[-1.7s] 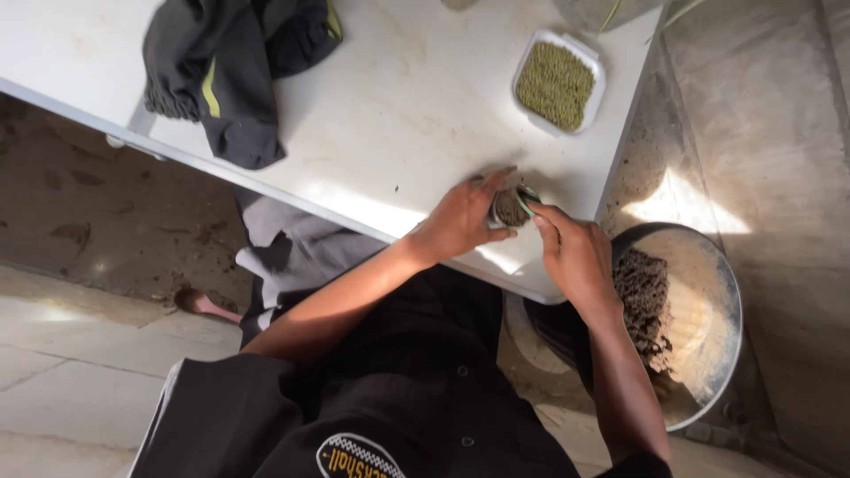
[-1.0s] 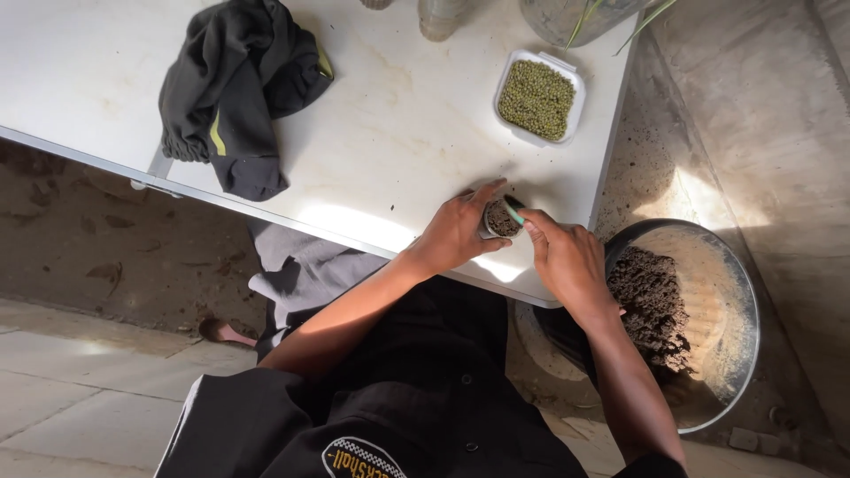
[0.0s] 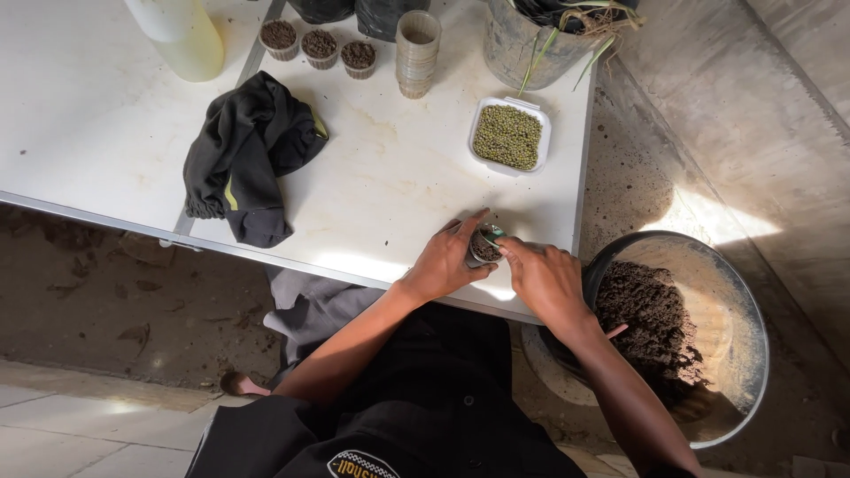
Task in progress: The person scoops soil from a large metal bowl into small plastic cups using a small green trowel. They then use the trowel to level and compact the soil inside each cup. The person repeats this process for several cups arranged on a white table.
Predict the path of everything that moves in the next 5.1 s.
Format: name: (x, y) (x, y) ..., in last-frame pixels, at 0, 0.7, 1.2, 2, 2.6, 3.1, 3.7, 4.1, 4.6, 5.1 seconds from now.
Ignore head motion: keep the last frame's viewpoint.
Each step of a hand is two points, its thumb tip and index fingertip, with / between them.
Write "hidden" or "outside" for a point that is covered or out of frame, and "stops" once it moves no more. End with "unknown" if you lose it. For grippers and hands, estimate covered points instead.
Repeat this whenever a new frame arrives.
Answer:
small green trowel: (493, 239) (495, 237) (499, 232) (472, 256) (495, 245) (501, 234) (487, 250) (487, 241) (474, 231) (484, 240)
right hand: (506, 252)/(498, 250) (502, 252)/(497, 249) (508, 251)/(500, 245) (486, 271)/(478, 271) (511, 261)/(506, 262) (515, 250)/(512, 251) (503, 258)/(498, 255) (503, 251)/(493, 244) (496, 256)/(472, 242) (489, 256)/(482, 241)

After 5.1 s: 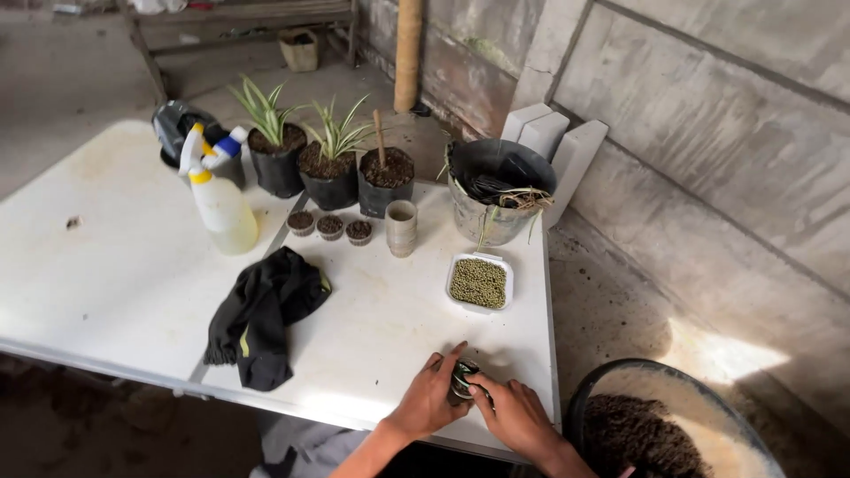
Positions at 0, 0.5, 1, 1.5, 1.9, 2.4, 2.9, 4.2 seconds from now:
right hand: (473, 391)/(467, 377) (486, 381)/(481, 382) (495, 389)/(493, 393) (487, 386)/(479, 388) (485, 391)/(483, 390) (468, 407)/(467, 403) (474, 389)/(469, 386) (477, 385)/(469, 381)

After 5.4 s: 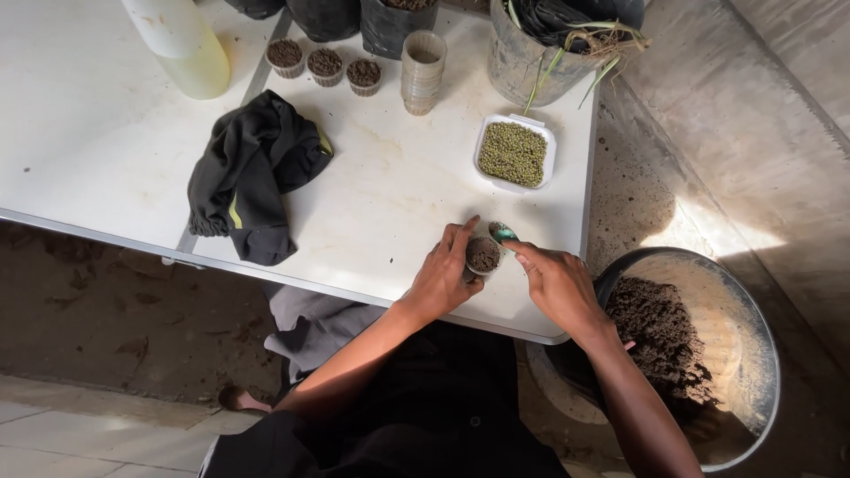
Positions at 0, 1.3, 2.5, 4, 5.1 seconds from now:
small green trowel: (503, 234) (491, 246) (495, 244) (491, 258) (494, 255)
right hand: (521, 258)/(504, 249) (505, 266)/(491, 259) (510, 266)/(491, 258) (504, 279)/(488, 263) (503, 276)/(492, 269)

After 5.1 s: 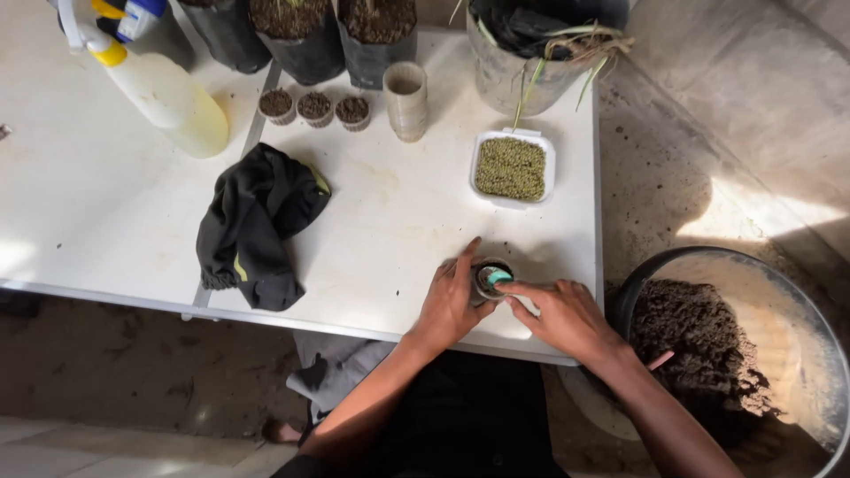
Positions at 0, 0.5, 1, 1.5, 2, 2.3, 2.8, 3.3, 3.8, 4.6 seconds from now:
small plastic cup of soil: (491, 280) (491, 277) (493, 277) (494, 283) (593, 305) (596, 312) (600, 313) (600, 309) (599, 311) (589, 305)
small green trowel: (499, 278) (501, 273) (497, 284) (610, 239) (706, 279) (661, 294) (635, 298) (632, 298) (639, 298) (679, 284)
left hand: (497, 298)/(481, 235) (493, 298)/(481, 235) (491, 297)/(480, 234) (501, 308)/(484, 243) (591, 327)/(595, 262) (591, 333)/(600, 269) (595, 335)/(605, 270) (589, 335)/(602, 269) (590, 335)/(600, 269) (584, 328)/(585, 261)
right hand: (510, 300)/(500, 292) (518, 295)/(505, 295) (517, 307)/(506, 308) (635, 255)/(625, 239) (732, 284)/(718, 281) (687, 321)/(691, 327) (655, 294)/(646, 288) (644, 313)/(649, 300) (655, 310)/(659, 303) (694, 282)/(687, 274)

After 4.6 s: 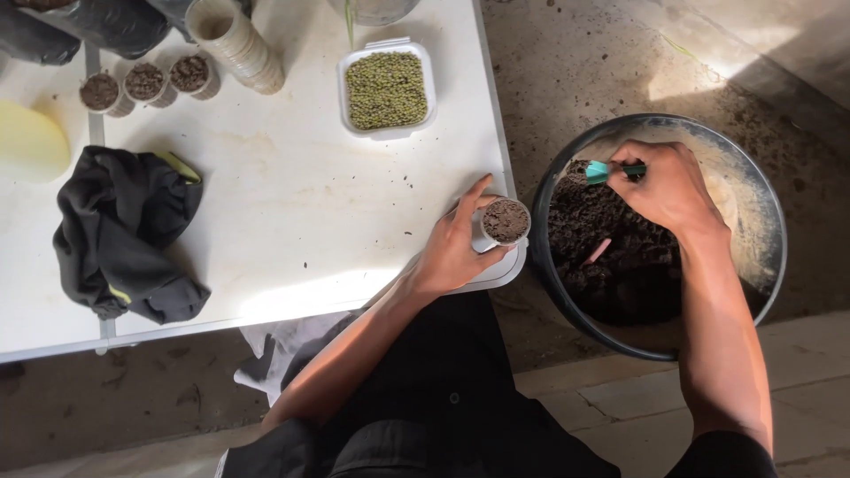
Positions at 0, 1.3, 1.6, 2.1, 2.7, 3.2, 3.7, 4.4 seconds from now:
small green trowel: (598, 171) (522, 193) (522, 192) (529, 172) (494, 213) (503, 206) stops
left hand: (506, 248)/(487, 177) (462, 218)/(466, 198) (461, 217)/(465, 211) (565, 182)/(573, 175) (460, 192)/(463, 162) (468, 207)/(477, 177) (474, 211)/(475, 175) (503, 242)/(483, 175)
right hand: (611, 165)/(604, 158) (541, 194)/(533, 189) (545, 192)/(535, 183) (561, 191)/(558, 191) (523, 225)/(500, 223) (530, 220)/(511, 214) (522, 218)/(508, 212) (519, 223)/(501, 217)

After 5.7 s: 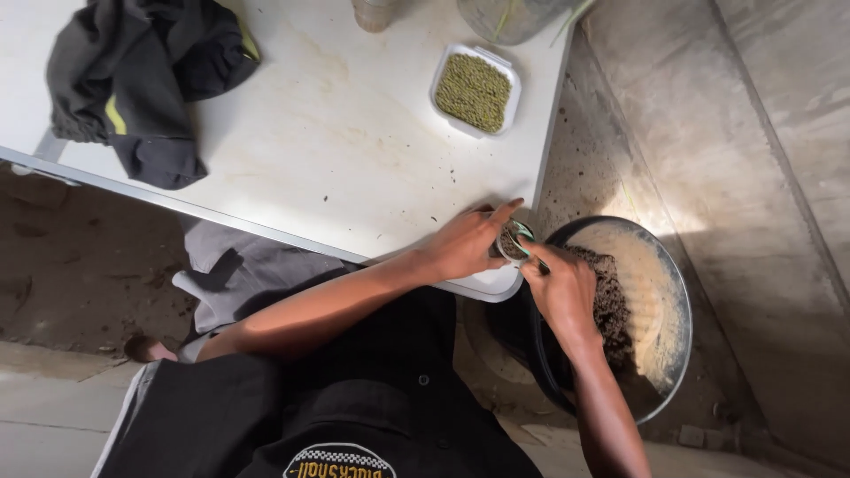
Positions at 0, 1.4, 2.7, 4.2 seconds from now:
right hand: (535, 258)/(516, 239) (522, 263)/(514, 244) (528, 253)/(525, 243) (532, 269)/(527, 263)

